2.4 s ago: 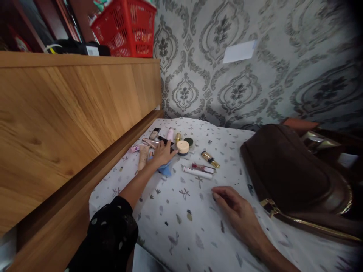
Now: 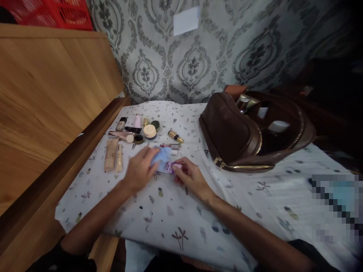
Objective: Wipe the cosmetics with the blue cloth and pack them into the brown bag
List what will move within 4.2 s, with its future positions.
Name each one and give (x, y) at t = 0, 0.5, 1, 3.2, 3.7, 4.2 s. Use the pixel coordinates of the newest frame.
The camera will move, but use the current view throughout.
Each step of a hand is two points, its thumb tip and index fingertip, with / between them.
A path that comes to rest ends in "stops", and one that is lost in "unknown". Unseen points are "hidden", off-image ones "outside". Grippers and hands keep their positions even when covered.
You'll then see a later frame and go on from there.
blue cloth: (162, 158) (152, 162) (160, 162) hidden (142, 157) (142, 157)
pink and purple patterned tube: (172, 167) (167, 165) (172, 165) outside (307, 117) hidden
left hand: (158, 160)/(160, 153) (146, 163)/(150, 158) (155, 162)/(159, 159) (194, 148)/(217, 131) (254, 173)/(253, 163) (240, 176)/(247, 165)
right hand: (173, 166)/(175, 166) (175, 164)/(175, 163) (173, 170)/(177, 164) outside (301, 118)/(302, 121) unknown

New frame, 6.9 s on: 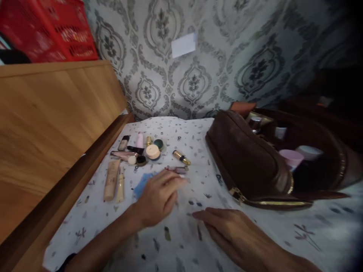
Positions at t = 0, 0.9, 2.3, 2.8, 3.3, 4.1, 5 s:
blue cloth: (143, 184) (162, 180) (144, 185) (144, 185) (144, 185) (144, 185) (168, 198)
foundation bottle with black cap: (124, 144) (124, 144) (128, 140) (128, 143) (128, 147) (131, 164) (185, 192)
left hand: (177, 188)/(189, 184) (164, 182)/(164, 171) (129, 143)/(124, 138) unknown
right hand: (209, 220)/(193, 222) (164, 205)/(161, 207) (167, 206)/(162, 207) (167, 208)/(161, 208) (167, 208)/(160, 209) (166, 207)/(158, 199) (185, 203)/(176, 190)

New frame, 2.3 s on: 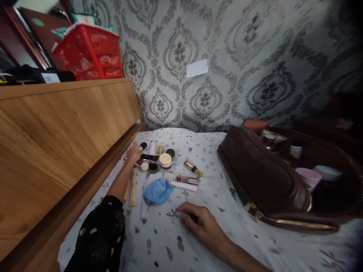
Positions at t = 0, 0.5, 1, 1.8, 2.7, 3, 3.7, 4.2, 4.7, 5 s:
blue cloth: (158, 191) (158, 191) (158, 191) (158, 191) (182, 206) (182, 197) (187, 199) (196, 208) (196, 212) (196, 212)
foundation bottle with black cap: (141, 147) (142, 150) (142, 153) (146, 170) (205, 204) (218, 209) (211, 230) (213, 222) (213, 225) (214, 227)
right hand: (181, 214)/(175, 216) (181, 216)/(174, 216) (181, 216)/(174, 216) (180, 215)/(171, 207) (202, 211)/(192, 198) (221, 203)/(207, 198) (210, 210)/(197, 229) (205, 224)/(208, 226) (201, 227)/(207, 220) (200, 229)/(205, 221)

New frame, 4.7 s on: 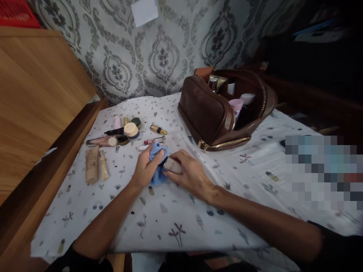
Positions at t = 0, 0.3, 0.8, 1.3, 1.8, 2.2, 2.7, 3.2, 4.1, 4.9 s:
blue cloth: (158, 160) (158, 160) (162, 158) (161, 149) (178, 160) (166, 163) (191, 187) (163, 159) hidden (135, 173)
foundation bottle with black cap: (172, 165) (172, 165) (173, 167) (169, 165) (175, 141) (181, 151) (182, 151) (174, 165) (180, 156) (187, 149)
left hand: (164, 150)/(164, 153) (163, 149)/(159, 158) (165, 150)/(162, 159) (159, 146)/(159, 135) (182, 166)/(192, 155) (163, 155)/(166, 149) (193, 182)/(195, 186) (158, 151)/(160, 150) (182, 175)/(178, 178) (184, 168)/(179, 153)
right hand: (165, 171)/(169, 163) (163, 172)/(167, 165) (162, 173)/(168, 166) (168, 157)/(165, 155) (187, 136)/(178, 142) (181, 140)/(177, 147) (182, 140)/(178, 151) (170, 159)/(167, 158) (178, 143)/(178, 153) (183, 151)/(178, 144)

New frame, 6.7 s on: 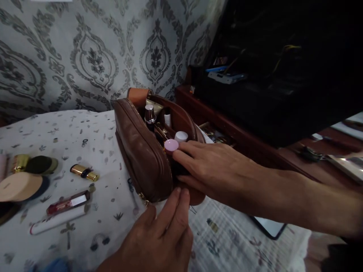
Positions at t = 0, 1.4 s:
right hand: (182, 174)/(172, 162) (184, 156)/(182, 157)

